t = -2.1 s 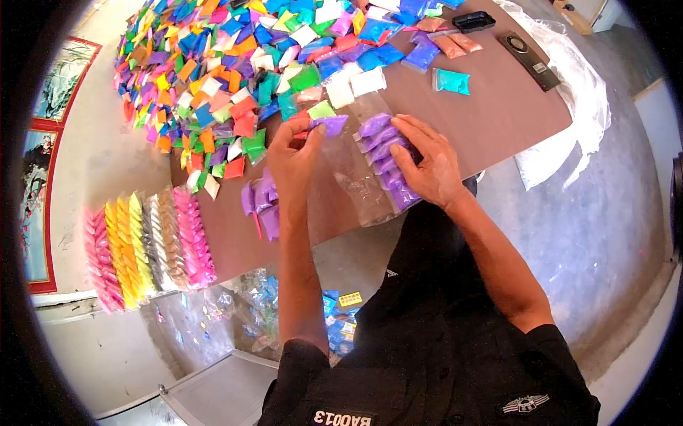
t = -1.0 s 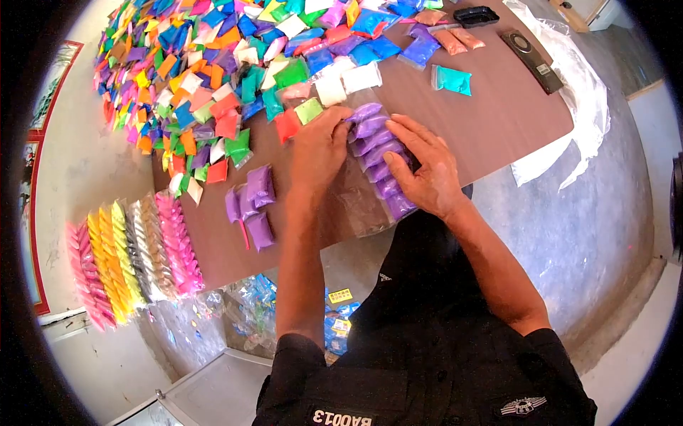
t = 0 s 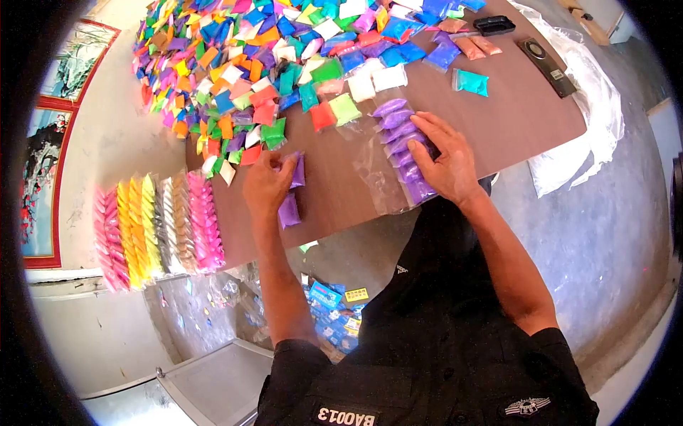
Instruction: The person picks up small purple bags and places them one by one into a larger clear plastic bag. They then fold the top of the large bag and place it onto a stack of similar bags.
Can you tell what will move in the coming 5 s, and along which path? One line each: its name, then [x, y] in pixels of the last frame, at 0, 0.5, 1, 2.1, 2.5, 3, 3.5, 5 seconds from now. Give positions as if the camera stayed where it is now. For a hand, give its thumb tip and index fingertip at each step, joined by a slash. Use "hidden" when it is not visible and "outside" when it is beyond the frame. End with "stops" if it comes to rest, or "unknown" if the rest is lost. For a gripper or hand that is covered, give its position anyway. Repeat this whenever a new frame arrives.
small purple bag: [290, 168] [292, 146] [357, 106] [384, 96] stops
small purple bag: [299, 176] [299, 176] [299, 176] [299, 176] [299, 176] [301, 169] [340, 94] [379, 88]
left hand: [294, 157]/[277, 158] [304, 149]/[293, 140] [352, 108]/[350, 107] [360, 111]/[363, 95] [288, 161]/[280, 153] [300, 164]/[293, 153] [332, 102]/[326, 100] [294, 162]/[288, 162]

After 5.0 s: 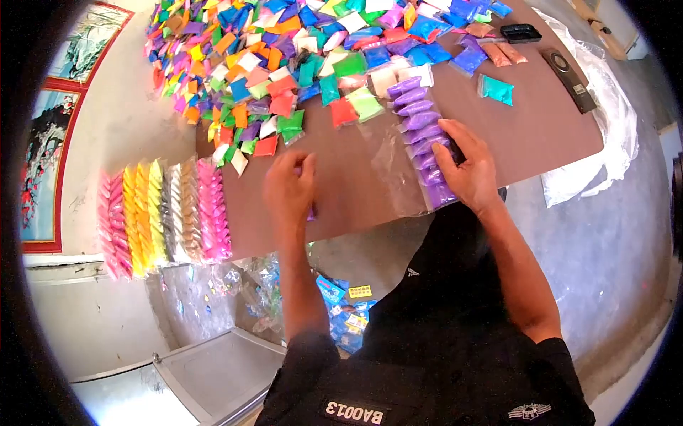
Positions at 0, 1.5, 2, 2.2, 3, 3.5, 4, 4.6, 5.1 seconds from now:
large clear plastic bag: [412, 158] [411, 149] [396, 167] [399, 172] [404, 168] [404, 171] [403, 168] [402, 168] [399, 162]
small purple bag: [404, 87] [404, 87] [369, 120] [367, 122] hidden hidden hidden hidden hidden
small purple bag: [311, 211] [392, 78] [353, 119] [352, 123] [370, 122] stops
left hand: [313, 157]/[306, 156] [377, 88]/[379, 84] [347, 134]/[351, 130] [344, 143]/[344, 134] [361, 136]/[363, 123] [367, 175]/[353, 154] [401, 183]/[390, 164] [276, 176]/[263, 172] [266, 172]/[256, 170]
right hand: [437, 147]/[441, 123] [436, 149]/[443, 122] [423, 167]/[414, 140] [410, 141]/[401, 111] [373, 105]/[366, 97] [376, 104]/[372, 98] [378, 105]/[374, 97] [380, 104]/[376, 99] [382, 102]/[379, 98]

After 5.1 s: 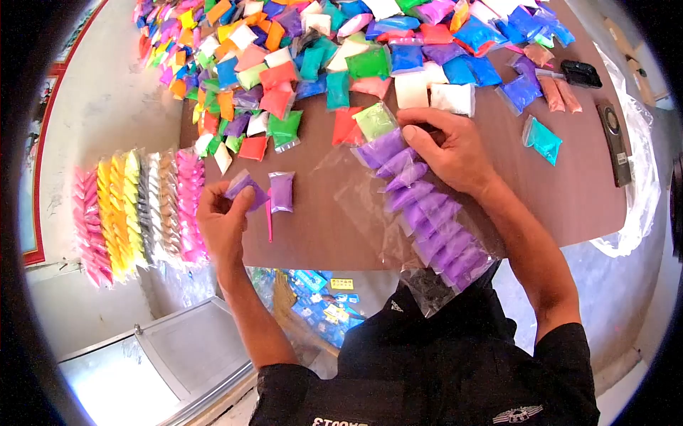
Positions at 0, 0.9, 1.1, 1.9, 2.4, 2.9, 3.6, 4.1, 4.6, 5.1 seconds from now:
small purple bag: [246, 191] [331, 156] [330, 165] [365, 147] [384, 140] stops
small purple bag: [282, 192] [282, 192] [282, 192] [282, 192] [282, 192] [281, 189] [324, 168] [334, 156] [352, 148] [374, 129]
left hand: [249, 192]/[237, 185] [324, 162]/[315, 159] [325, 171]/[315, 169] [356, 170]/[353, 152] [362, 162]/[368, 145] [285, 189]/[272, 178] [324, 174]/[307, 165] [330, 162]/[318, 153] [343, 161]/[340, 151] [357, 151]/[355, 135]

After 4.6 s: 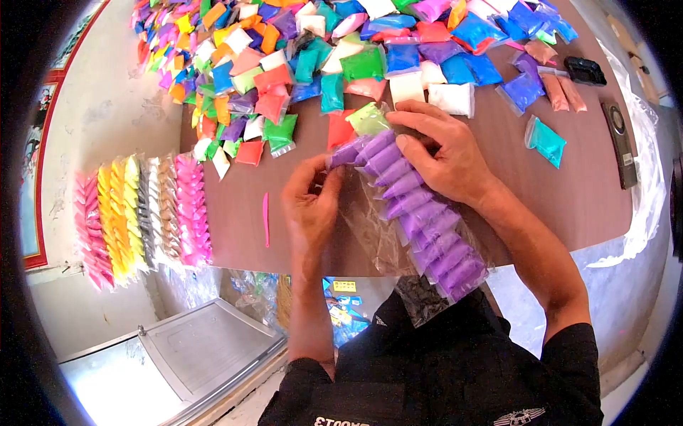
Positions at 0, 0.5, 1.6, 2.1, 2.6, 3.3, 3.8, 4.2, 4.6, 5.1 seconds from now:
large clear plastic bag: [407, 218] [407, 211] [405, 230] [359, 219] [338, 233] [343, 222] [342, 226] [346, 233] [356, 223] [362, 226]
small purple bag: [347, 152] [369, 132] hidden hidden hidden hidden hidden hidden hidden hidden
left hand: [337, 166]/[334, 156] [351, 155]/[349, 139] [405, 307]/[386, 276] [280, 214]/[275, 202] [313, 250]/[268, 215] [348, 260]/[316, 218] [368, 261]/[338, 204] [376, 265]/[344, 203] [393, 254]/[376, 191] [410, 255]/[399, 197]
right hand: [403, 138]/[395, 118] [405, 140]/[392, 115] [412, 138]/[403, 113] [460, 219]/[465, 204] [426, 248]/[431, 218] [363, 248]/[354, 204] [367, 243]/[352, 214] [385, 238]/[371, 211] [431, 228]/[428, 199] [451, 209]/[454, 179]

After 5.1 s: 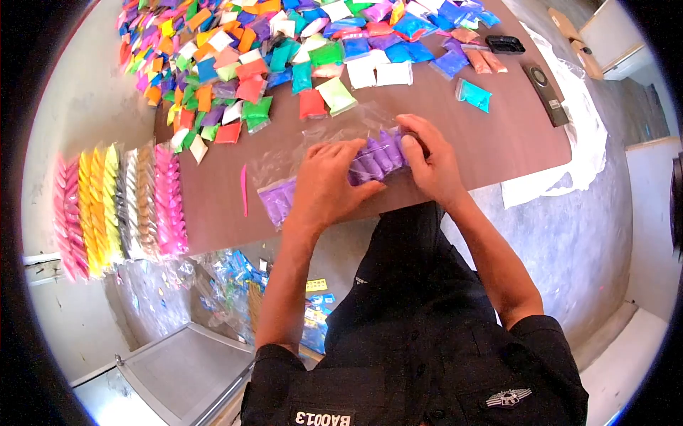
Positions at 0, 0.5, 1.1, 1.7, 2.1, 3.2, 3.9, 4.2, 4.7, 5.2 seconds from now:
large clear plastic bag: [335, 166] [338, 165] [334, 168] [328, 169] [321, 177] [321, 171] [320, 170] [320, 171] [321, 171] [328, 170]
left hand: [378, 189]/[363, 138] [392, 181]/[378, 127] [399, 179]/[394, 137] [340, 198]/[320, 170] [247, 198]/[233, 188] [251, 197]/[250, 183] stops
right hand: [405, 142]/[403, 119] [406, 136]/[401, 124] [403, 135]/[399, 126] [401, 142]/[397, 131] [362, 201]/[347, 169] [326, 223]/[310, 181] [359, 194]/[354, 152] [343, 194]/[336, 147] [327, 192]/[320, 148] [317, 196]/[313, 165]

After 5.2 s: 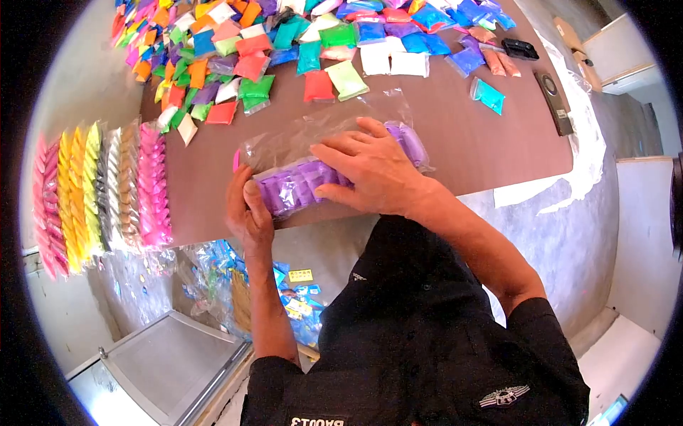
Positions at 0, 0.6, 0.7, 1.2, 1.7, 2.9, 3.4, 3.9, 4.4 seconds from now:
large clear plastic bag: [334, 160] [328, 161] [329, 160] [330, 161] [327, 160] [332, 166] [330, 167] [323, 171] [323, 172]
left hand: [249, 181]/[247, 170] [244, 184]/[247, 171] [242, 185]/[246, 172] [236, 188]/[245, 172] [239, 180]/[239, 169] [243, 180]/[246, 170] stops
right hand: [322, 189]/[320, 154] [297, 190]/[288, 170] [287, 194]/[275, 173] [275, 195]/[260, 174] [276, 196]/[260, 181] [395, 142]/[380, 129] [381, 145]/[368, 131] [341, 169]/[338, 153] [305, 182]/[310, 175]

